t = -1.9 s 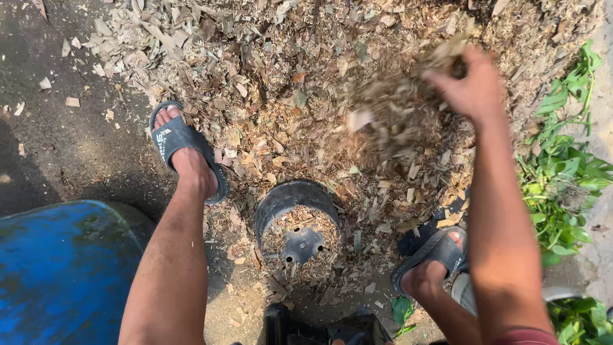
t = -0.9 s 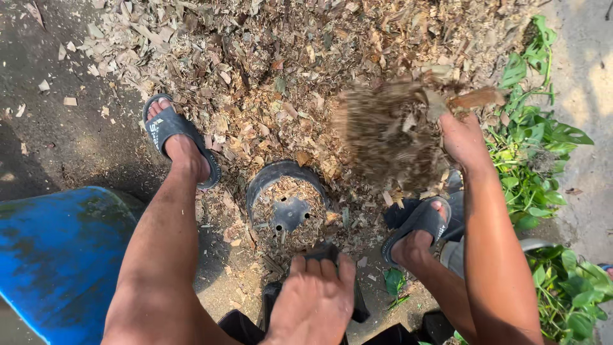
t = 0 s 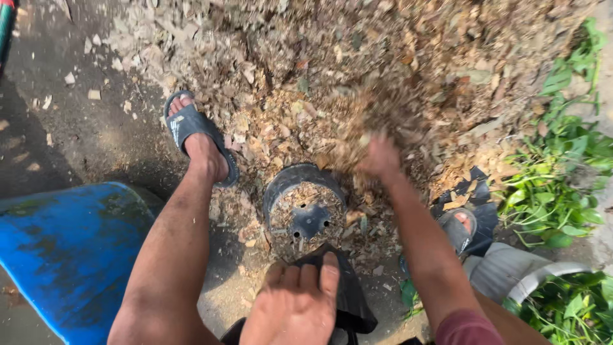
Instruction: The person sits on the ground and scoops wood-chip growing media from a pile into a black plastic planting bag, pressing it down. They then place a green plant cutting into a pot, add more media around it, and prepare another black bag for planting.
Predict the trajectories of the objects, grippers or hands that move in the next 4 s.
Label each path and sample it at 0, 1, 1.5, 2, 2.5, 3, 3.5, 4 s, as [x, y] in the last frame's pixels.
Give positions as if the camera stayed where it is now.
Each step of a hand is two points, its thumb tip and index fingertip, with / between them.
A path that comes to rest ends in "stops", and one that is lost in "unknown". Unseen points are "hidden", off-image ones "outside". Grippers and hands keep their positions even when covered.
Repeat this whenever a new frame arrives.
black plastic planting bag: [337, 289] [333, 275] [306, 232] [313, 235] [336, 240] [338, 206] [337, 205] [320, 211]
left hand: [320, 293]/[322, 256] [314, 262]/[312, 257] [300, 275]/[320, 261] [290, 265]/[301, 239] [313, 246]/[325, 226] [312, 219]/[326, 179] [318, 225]/[330, 177] [317, 229]/[313, 188]
right hand: [353, 169]/[374, 127] [404, 159]/[410, 145] [364, 149]/[382, 147] [335, 140]/[354, 107] [377, 148]/[408, 136] [470, 185]/[466, 163] [386, 267]/[375, 231] [331, 229]/[370, 192]

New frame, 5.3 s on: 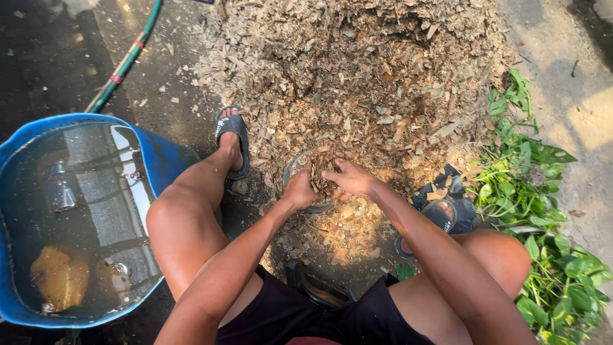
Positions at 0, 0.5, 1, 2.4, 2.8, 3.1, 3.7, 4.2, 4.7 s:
left hand: [319, 200]/[308, 160] [323, 200]/[319, 168] [319, 200]/[313, 161] [312, 175]/[318, 160] [306, 190]/[314, 190] [300, 179]/[304, 181] [304, 185]/[311, 187] [312, 187]/[316, 189] [311, 183]/[315, 187]
right hand: [326, 176]/[342, 160] [327, 179]/[344, 186] [339, 186]/[334, 175] [334, 177]/[321, 178] [336, 178]/[323, 181] [332, 179]/[325, 181] [328, 179]/[320, 179] [332, 186]/[326, 190] [334, 181]/[332, 186]

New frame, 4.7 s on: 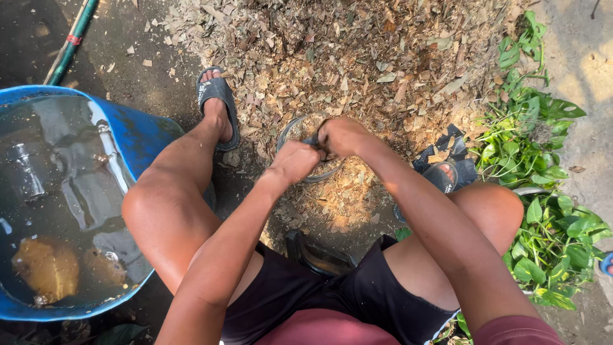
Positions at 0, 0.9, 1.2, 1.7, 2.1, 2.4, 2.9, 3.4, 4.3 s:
black plastic planting bag: [323, 140] [324, 142] [333, 138] [321, 136] [318, 141] [317, 138] [321, 145] [326, 142] [334, 131]
left hand: [307, 152]/[312, 156] [307, 155]/[312, 158] [305, 150]/[310, 152] [305, 142]/[309, 144] [303, 148]/[304, 153] [299, 146]/[300, 151] [298, 147]/[299, 154] [298, 156]/[302, 160] [307, 136]/[305, 88]
right hand: [332, 149]/[329, 154] [332, 148]/[323, 155] [333, 156]/[333, 160] [325, 147]/[323, 150] [325, 147]/[321, 150] [317, 149]/[322, 152] [325, 140]/[315, 144] [325, 158]/[323, 159] [377, 128]/[387, 121]

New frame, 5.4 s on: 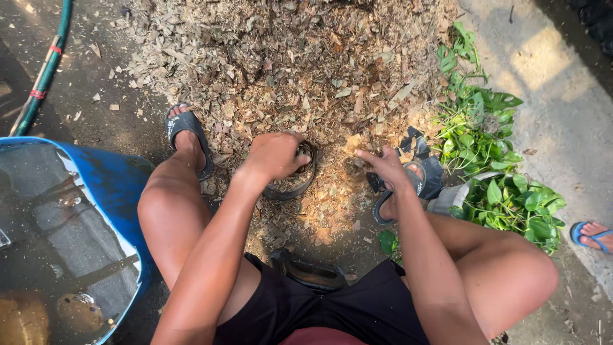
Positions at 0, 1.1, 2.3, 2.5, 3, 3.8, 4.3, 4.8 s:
black plastic planting bag: [300, 160] [297, 154] [300, 156] [304, 158] [296, 158] [301, 162] [292, 161] [287, 160]
left hand: [309, 160]/[303, 136] [280, 178]/[282, 175] [276, 163]/[279, 166] [281, 169]/[282, 174] [283, 169]/[288, 170] [279, 168]/[281, 172] [276, 173]/[281, 176] [274, 177]/[274, 176]
right hand: [358, 150]/[369, 142] [324, 152]/[327, 140] [296, 166]/[295, 167] [305, 171]/[306, 174] [295, 159]/[294, 167] [289, 164]/[286, 166] [300, 164]/[293, 168] [297, 169]/[296, 171]

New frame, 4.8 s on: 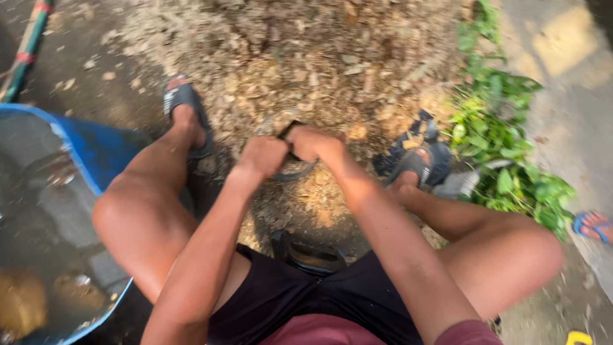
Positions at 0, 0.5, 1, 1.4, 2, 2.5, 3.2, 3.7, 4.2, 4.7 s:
black plastic planting bag: [292, 140] [310, 146] [316, 151] [316, 151] [316, 151] [316, 151] [316, 151] hidden hidden hidden
green single-leaf plant cutting: hidden hidden [393, 228] [387, 227] [394, 222] [468, 177] [354, 133] [351, 128] [351, 129] [344, 133]
left hand: [277, 158]/[277, 156] [306, 135]/[306, 102] [289, 108]/[293, 84] [274, 113]/[276, 93] [296, 123]/[298, 105] [403, 175]/[410, 165] [404, 145]/[425, 84] [390, 143]/[387, 131] [388, 132]/[385, 125] [387, 142]/[384, 132]
right hand: [302, 150]/[301, 152] [388, 205]/[392, 176] [410, 293]/[412, 288] [382, 243]/[380, 250] [392, 239]/[388, 241] [490, 202]/[490, 206] [404, 152]/[410, 143] [406, 156]/[414, 145] [396, 148]/[411, 130] [396, 150]/[404, 136]

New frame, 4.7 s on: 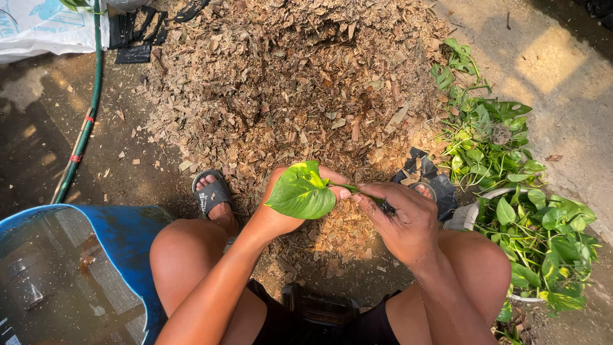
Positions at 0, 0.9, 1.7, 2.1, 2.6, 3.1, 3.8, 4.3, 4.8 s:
green single-leaf plant cutting: [306, 192] [281, 191] [284, 225] [288, 228] [288, 227] [285, 212] [289, 207] [295, 207] [304, 212]
left hand: [345, 195]/[343, 186] [286, 191]/[283, 189] [272, 231]/[282, 217] [280, 235]/[291, 219] [282, 232]/[291, 219] [285, 208]/[289, 204] [276, 209]/[284, 200] [283, 209]/[292, 203] [293, 206]/[298, 204]
right hand: [359, 200]/[365, 186] [360, 209]/[359, 189] [340, 212]/[349, 213] [312, 160]/[335, 141] [310, 176]/[312, 159] [355, 164]/[350, 163] [306, 175]/[299, 171] [316, 202]/[310, 194] [317, 202]/[302, 192]

